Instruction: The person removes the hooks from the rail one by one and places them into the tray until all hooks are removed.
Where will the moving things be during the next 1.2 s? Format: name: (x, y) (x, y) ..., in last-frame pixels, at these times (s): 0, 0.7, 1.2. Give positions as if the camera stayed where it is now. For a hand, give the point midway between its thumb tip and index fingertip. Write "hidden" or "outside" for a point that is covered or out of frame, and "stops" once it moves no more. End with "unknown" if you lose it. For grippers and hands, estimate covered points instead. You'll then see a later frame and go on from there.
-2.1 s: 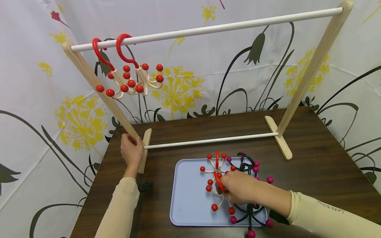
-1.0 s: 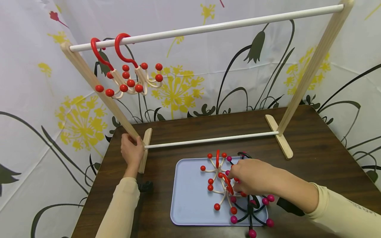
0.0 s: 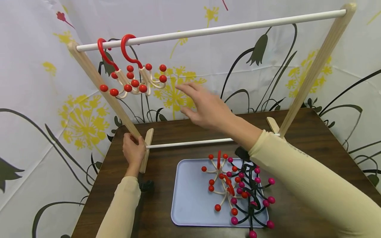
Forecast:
cream multi-prong hanger with red hook and balls: (143, 71) (141, 73) (154, 73)
right hand: (171, 99) (136, 74) (155, 76)

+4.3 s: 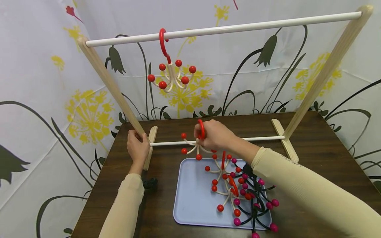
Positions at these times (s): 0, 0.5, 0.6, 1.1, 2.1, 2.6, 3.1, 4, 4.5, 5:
cream multi-prong hanger with red hook and balls: (198, 141) (193, 165) (193, 167) (197, 169) stops
cream multi-prong hanger with red hook and balls: (171, 69) (171, 69) (171, 69) (171, 69) (171, 69) (171, 69) (171, 69) (183, 69) (188, 60) (206, 101)
right hand: (190, 141) (185, 163) (185, 165) (189, 167) (197, 151) (189, 83) (165, 68) (175, 76) (180, 65) (196, 107)

